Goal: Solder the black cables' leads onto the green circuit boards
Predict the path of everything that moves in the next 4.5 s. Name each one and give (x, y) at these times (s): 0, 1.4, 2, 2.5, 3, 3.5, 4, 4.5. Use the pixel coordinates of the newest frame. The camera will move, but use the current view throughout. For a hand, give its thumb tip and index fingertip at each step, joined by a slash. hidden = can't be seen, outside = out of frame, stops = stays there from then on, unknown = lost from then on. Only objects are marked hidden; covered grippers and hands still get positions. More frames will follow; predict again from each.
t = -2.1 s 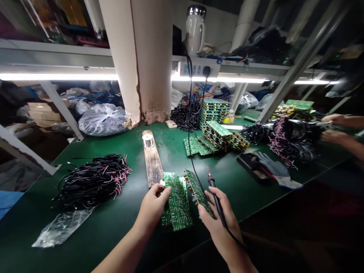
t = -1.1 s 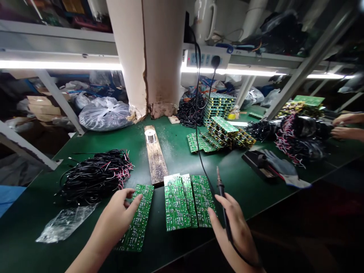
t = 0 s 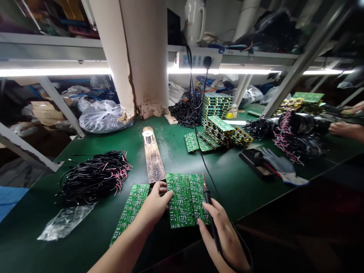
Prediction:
black soldering iron: (211, 214) (218, 212) (216, 210) (216, 209) (212, 204) (214, 204) (216, 196) (218, 193)
green circuit board: (130, 212) (137, 209) (144, 222) (144, 211) (145, 203) (146, 201) (146, 214) (146, 214)
green circuit board: (179, 200) (165, 215) (165, 215) (165, 213) (165, 208) stops
green circuit board: (191, 199) (185, 203) stops
left hand: (175, 190)/(170, 187) (139, 210)/(135, 194) (140, 232)/(140, 211) (165, 257)/(169, 222) (169, 241)/(173, 213) (168, 234)/(173, 209) (98, 182)/(88, 165) (92, 169)/(99, 160)
right hand: (204, 220)/(204, 205) (209, 217)/(211, 202) (207, 216)/(208, 202) (206, 216)/(208, 201) (205, 211)/(206, 197) (204, 208)/(206, 195) (206, 203)/(211, 190) (212, 196)/(213, 187)

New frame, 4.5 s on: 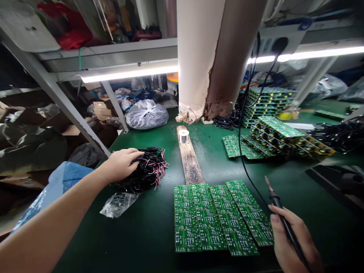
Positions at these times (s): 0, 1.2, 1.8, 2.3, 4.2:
black soldering iron: (283, 220) (284, 224) (287, 226) (284, 224) (256, 257)
black cable with red and white leads: hidden (133, 209) (139, 204) (137, 199) (117, 223)
left hand: (139, 163)/(144, 155) (144, 214)/(149, 211) (170, 205)/(158, 200) (148, 179)/(148, 191) (161, 228)/(166, 229)
right hand: (275, 222)/(273, 210) (272, 218)/(273, 209) (276, 220)/(274, 209) (274, 220)/(273, 209) (260, 263)/(247, 245)

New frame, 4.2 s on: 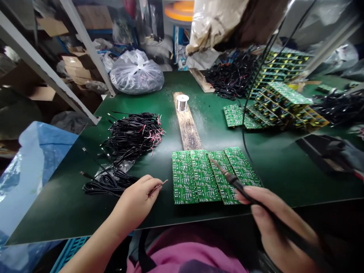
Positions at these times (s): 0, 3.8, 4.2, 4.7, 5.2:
black soldering iron: (256, 202) (235, 217) (225, 154) (215, 147) (213, 146)
black cable with red and white leads: (113, 184) (117, 196) stops
left hand: (160, 187)/(164, 187) (168, 203)/(168, 210) (167, 202)/(168, 210) (165, 205)/(165, 210) (163, 208)/(168, 213)
right hand: (258, 207)/(249, 194) (226, 211)/(222, 204) (213, 151)/(209, 147) (201, 144)/(200, 142) (201, 143)/(199, 141)

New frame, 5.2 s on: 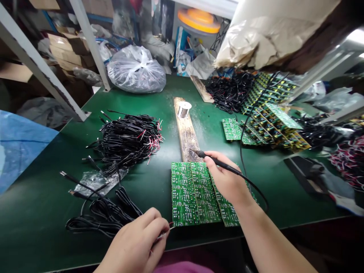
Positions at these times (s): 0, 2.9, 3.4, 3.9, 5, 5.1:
black soldering iron: (220, 164) hidden hidden (253, 268) (241, 234) (240, 233)
black cable with red and white leads: (105, 215) (112, 217) (112, 216) (111, 217) (99, 229) (99, 229)
left hand: (162, 232)/(166, 237) (170, 230)/(172, 230) (170, 229)/(172, 230) (171, 229)/(173, 227) (161, 204)/(167, 197) (162, 203)/(167, 199)

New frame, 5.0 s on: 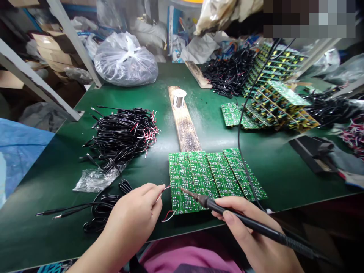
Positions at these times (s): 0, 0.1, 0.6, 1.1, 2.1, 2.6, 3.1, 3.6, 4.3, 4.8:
black soldering iron: (239, 218) (237, 217) (231, 217) (227, 215) (230, 216) (223, 158) (218, 158) (218, 157) (234, 208) (230, 207)
left hand: (159, 195)/(165, 187) (160, 193)/(166, 189) (165, 193)/(164, 199) (166, 193)/(164, 201) (165, 193)/(164, 200) (165, 193)/(164, 201) (165, 193)/(164, 199) (164, 194)/(164, 199) (166, 195)/(167, 200) (167, 195)/(167, 200)
right hand: (226, 214)/(217, 205) (226, 212)/(218, 203) (220, 210)/(212, 205) (215, 211)/(207, 202) (219, 213)/(210, 205) (207, 153)/(203, 148) (205, 155)/(200, 150) (203, 153)/(199, 149) (228, 203)/(221, 198) (220, 201)/(213, 200)

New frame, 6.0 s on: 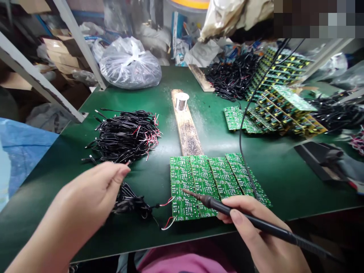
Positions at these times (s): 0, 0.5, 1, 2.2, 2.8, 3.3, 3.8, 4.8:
black soldering iron: (242, 217) (241, 211) (231, 205) (223, 205) (233, 169) (221, 160) (220, 159) (222, 200)
left hand: (130, 173)/(133, 171) (163, 178)/(167, 178) (165, 181)/(164, 187) (167, 181)/(164, 187) (167, 180)/(164, 188) (165, 178)/(162, 186) (165, 178)/(161, 186) (166, 180)/(165, 186)
right hand: (232, 210)/(225, 205) (233, 205)/(225, 202) (220, 200)/(214, 196) (210, 200)/(205, 195) (216, 163)/(211, 157) (206, 156)/(202, 152) (207, 155)/(202, 151) (212, 198)/(206, 192)

